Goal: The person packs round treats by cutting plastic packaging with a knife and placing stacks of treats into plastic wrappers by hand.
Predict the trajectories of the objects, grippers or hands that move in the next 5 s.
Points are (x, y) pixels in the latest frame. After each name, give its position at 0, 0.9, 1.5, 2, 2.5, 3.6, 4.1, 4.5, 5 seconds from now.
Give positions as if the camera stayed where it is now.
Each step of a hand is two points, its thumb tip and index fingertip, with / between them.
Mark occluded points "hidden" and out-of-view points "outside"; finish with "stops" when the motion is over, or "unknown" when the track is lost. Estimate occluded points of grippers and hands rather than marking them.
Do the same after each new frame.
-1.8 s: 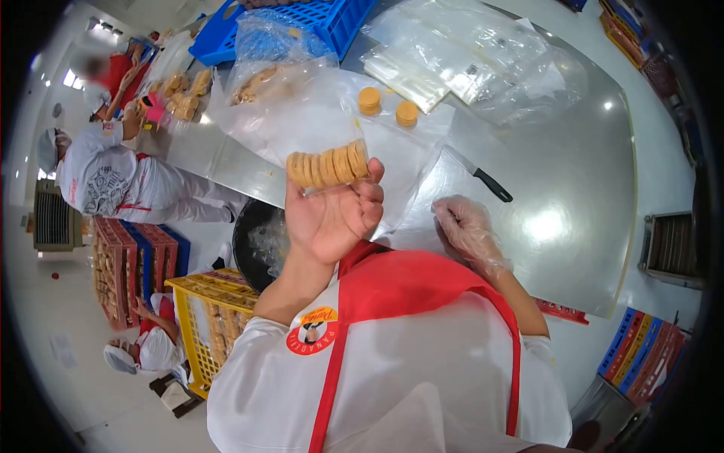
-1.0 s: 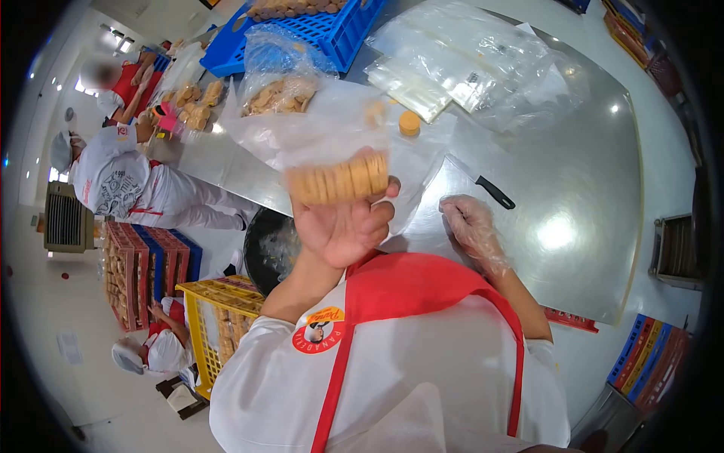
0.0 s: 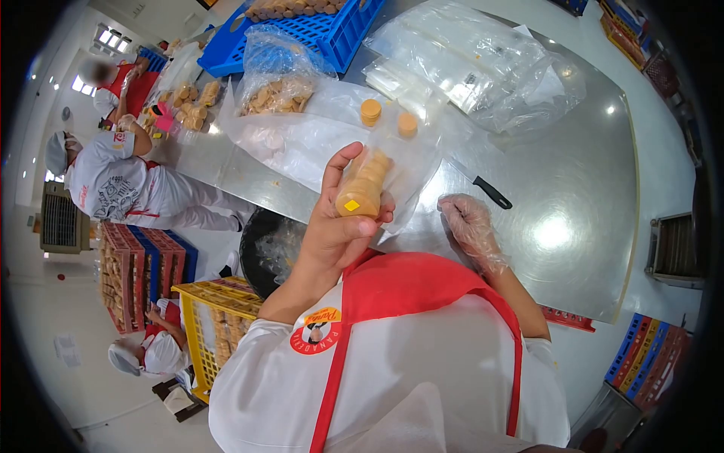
tall stack of round biscuits: (363, 187) (377, 208) (378, 223) (386, 226) (392, 223) (401, 228) (396, 227) stops
clear plastic wrapper with yellow stickers: (387, 176) (419, 203) (422, 226) (437, 230) (437, 231) (443, 229) (443, 224) (440, 222) (439, 220)
left hand: (373, 231)/(357, 146) (385, 253)/(380, 168) (394, 247)/(354, 172) (402, 251)/(366, 202) (366, 220)/(369, 203) (389, 216)/(385, 198) (386, 210)/(380, 195) (390, 204)/(383, 191) (391, 199)/(383, 189)
right hand: (446, 207)/(443, 207) (487, 202)/(473, 193) (437, 239)/(439, 223) (447, 229)/(452, 208) (424, 240)/(419, 197) (421, 221)/(432, 193) (412, 218)/(423, 193) (410, 216)/(419, 189) (406, 219)/(417, 191)

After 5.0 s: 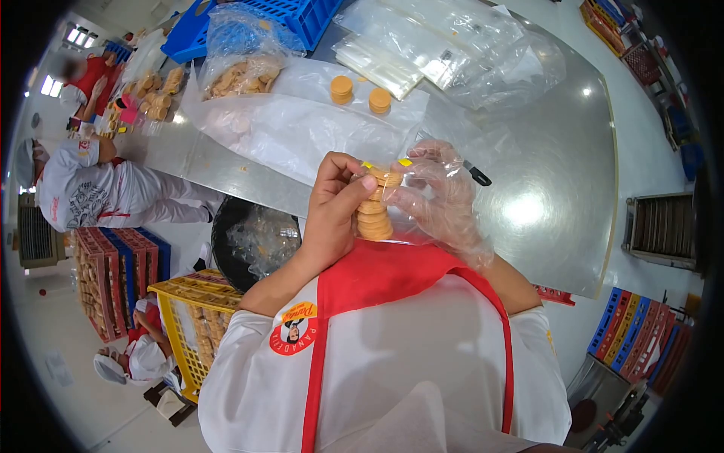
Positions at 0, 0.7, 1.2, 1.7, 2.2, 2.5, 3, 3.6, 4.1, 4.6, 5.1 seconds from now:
tall stack of round biscuits: (373, 208) (368, 207) (295, 190) (294, 191) (328, 195) (343, 184) (366, 195) (377, 197) (365, 236) (363, 225) (306, 237)
clear plastic wrapper with yellow stickers: (421, 198) (412, 196) (332, 171) (331, 172) (366, 183) (372, 177) (389, 195) (399, 197) (351, 241) (282, 251) (243, 254)
short stack of round biscuits: (387, 178) (394, 169) (379, 130) (371, 134) stops
left hand: (368, 178)/(359, 167) (356, 170)/(354, 161) (264, 163)/(278, 155) (266, 165)/(272, 152) (312, 158)/(317, 138) (322, 201)/(332, 129) (353, 220)/(370, 160) (362, 217)/(379, 156) (336, 258)/(343, 200) (257, 272)/(254, 234) (241, 257)/(229, 247)
right hand: (385, 199)/(396, 168) (395, 187)/(407, 161) (385, 139)/(388, 132) (377, 155)/(368, 143) (363, 197)/(340, 166) (382, 189)/(363, 159) (393, 220)/(374, 167) (404, 220)/(377, 168) (393, 261)/(347, 205) (370, 246)/(352, 195) (302, 249)/(309, 209)

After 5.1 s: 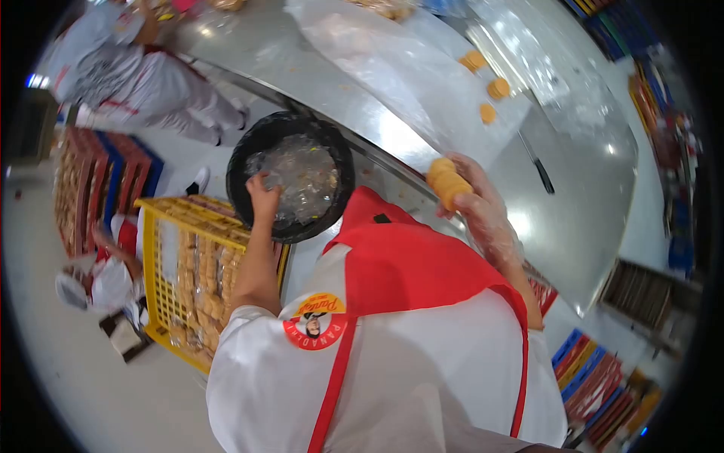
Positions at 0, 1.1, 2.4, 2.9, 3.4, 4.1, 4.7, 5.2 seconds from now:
tall stack of round biscuits: (449, 185) (399, 185) (444, 131) (401, 109) (362, 105) (369, 96) stops
black-handled knife: (536, 162) (536, 162) (505, 161) (428, 133) (406, 120) (405, 107) (406, 113) (406, 118)
left hand: (275, 188)/(265, 172) (391, 204)/(402, 164) (450, 139)/(430, 113) (405, 115)/(386, 97) (367, 109)/(349, 94) (369, 98)/(355, 87) (377, 95)/(351, 82) (381, 101)/(354, 85)
right hand: (458, 195)/(447, 157) (397, 200)/(401, 170) (518, 182)/(517, 163) (451, 157)/(445, 133) (421, 138)/(414, 115) (421, 132)/(411, 111) (417, 131)/(411, 116) (420, 136)/(411, 121)

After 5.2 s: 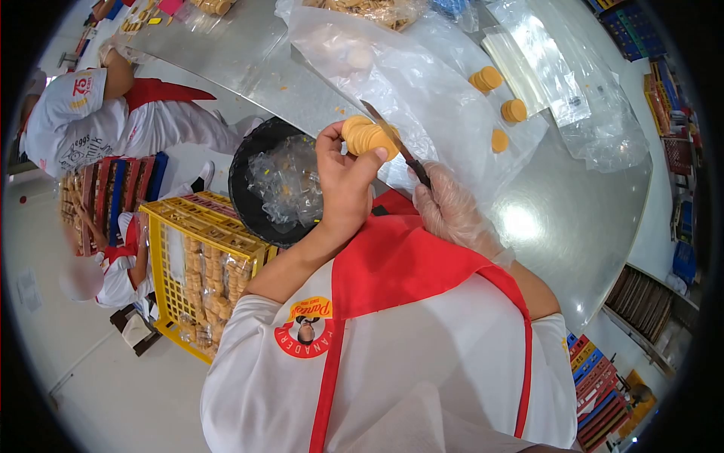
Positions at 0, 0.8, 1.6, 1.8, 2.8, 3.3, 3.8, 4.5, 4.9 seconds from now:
tall stack of round biscuits: (370, 138) (350, 156) (382, 168) (384, 170) (379, 174) (366, 168) (363, 162) (398, 170) (410, 185)
black-handled knife: (408, 159) (440, 195) (478, 209) (479, 212) (482, 226) (474, 217) (473, 213) (503, 180) (501, 228)
left hand: (379, 150)/(350, 124) (350, 168)/(335, 132) (379, 183)/(368, 137) (380, 186)/(371, 139) (386, 211)/(346, 131) (392, 206)/(321, 138) (392, 197)/(312, 133) (387, 189)/(388, 138) (406, 202)/(405, 152)
right hand: (422, 186)/(413, 168) (466, 213)/(461, 196) (493, 219)/(490, 204) (493, 219)/(490, 203) (495, 237)/(490, 225) (495, 234)/(488, 220) (495, 226)/(487, 215) (517, 206)/(516, 187) (517, 240)/(514, 217)

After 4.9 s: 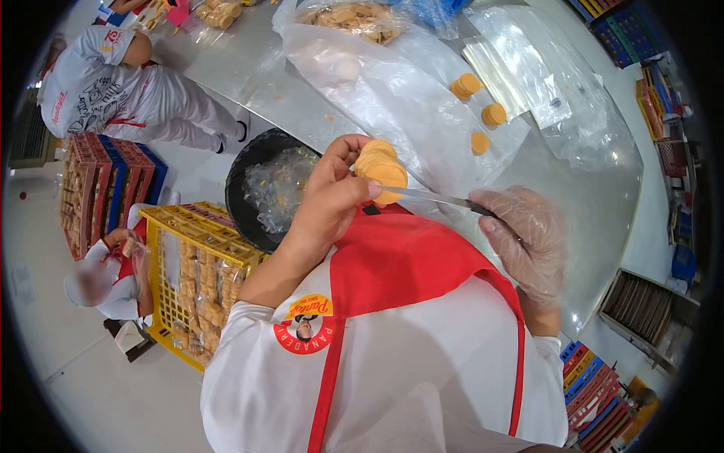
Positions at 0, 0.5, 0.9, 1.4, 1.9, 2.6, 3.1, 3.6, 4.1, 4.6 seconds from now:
tall stack of round biscuits: (381, 172) (395, 187) (379, 205) (423, 229) (443, 207) (443, 198) (443, 208) (432, 191) (437, 193) (443, 178)
black-handled knife: (464, 203) (489, 153) (545, 186) (542, 191) stops
left hand: (376, 185)/(378, 146) (387, 202)/(393, 151) (326, 219)/(403, 166) (362, 235)/(454, 194) (435, 245)/(438, 161) (423, 219)/(458, 210) (422, 223)/(449, 235) (442, 214)/(432, 166) (439, 213)/(438, 167) (427, 195)/(429, 167)
right hand: (485, 218)/(479, 195) (499, 174)/(496, 156) (543, 201)/(551, 191) (524, 208)/(537, 183) (462, 259)/(480, 169) (465, 188)/(425, 194) (460, 217)/(436, 184) (442, 199)/(432, 159) (442, 201)/(435, 160) (438, 198)/(449, 155)

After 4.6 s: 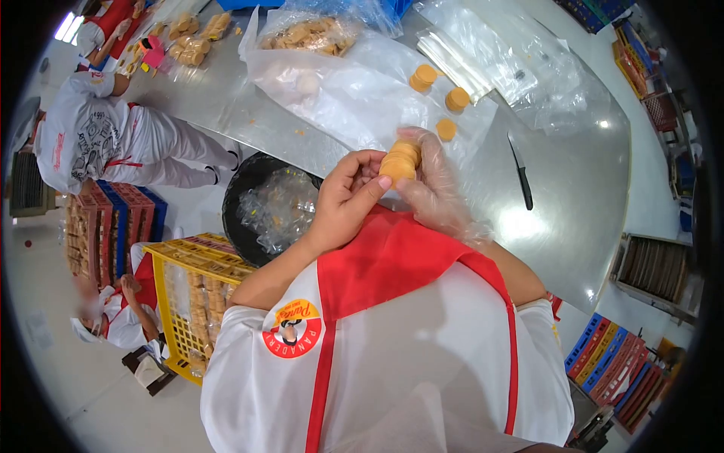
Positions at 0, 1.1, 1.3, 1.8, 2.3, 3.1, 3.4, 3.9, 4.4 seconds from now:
tall stack of round biscuits: (400, 162) (360, 126) (358, 127) (368, 155) (389, 163) (385, 160) (359, 156) (335, 152) (342, 150)
black-handled knife: (520, 170) (520, 170) (520, 170) (520, 170) (520, 170) (520, 170) (520, 166) (503, 180) (466, 192)
left hand: (387, 180)/(385, 155) (326, 236)/(338, 231) (323, 227)/(323, 218) (371, 183)/(368, 130) (397, 189)/(396, 139) (387, 183)/(385, 140) (365, 176)/(357, 132) (330, 163)/(323, 127) (330, 157)/(331, 122)
right hand: (399, 183)/(403, 140) (359, 136)/(363, 103) (362, 139)/(366, 103) (378, 156)/(357, 140) (395, 175)/(384, 169) (472, 162)/(470, 147) (529, 189)/(535, 176) (507, 201)/(501, 196) (475, 205)/(467, 206)

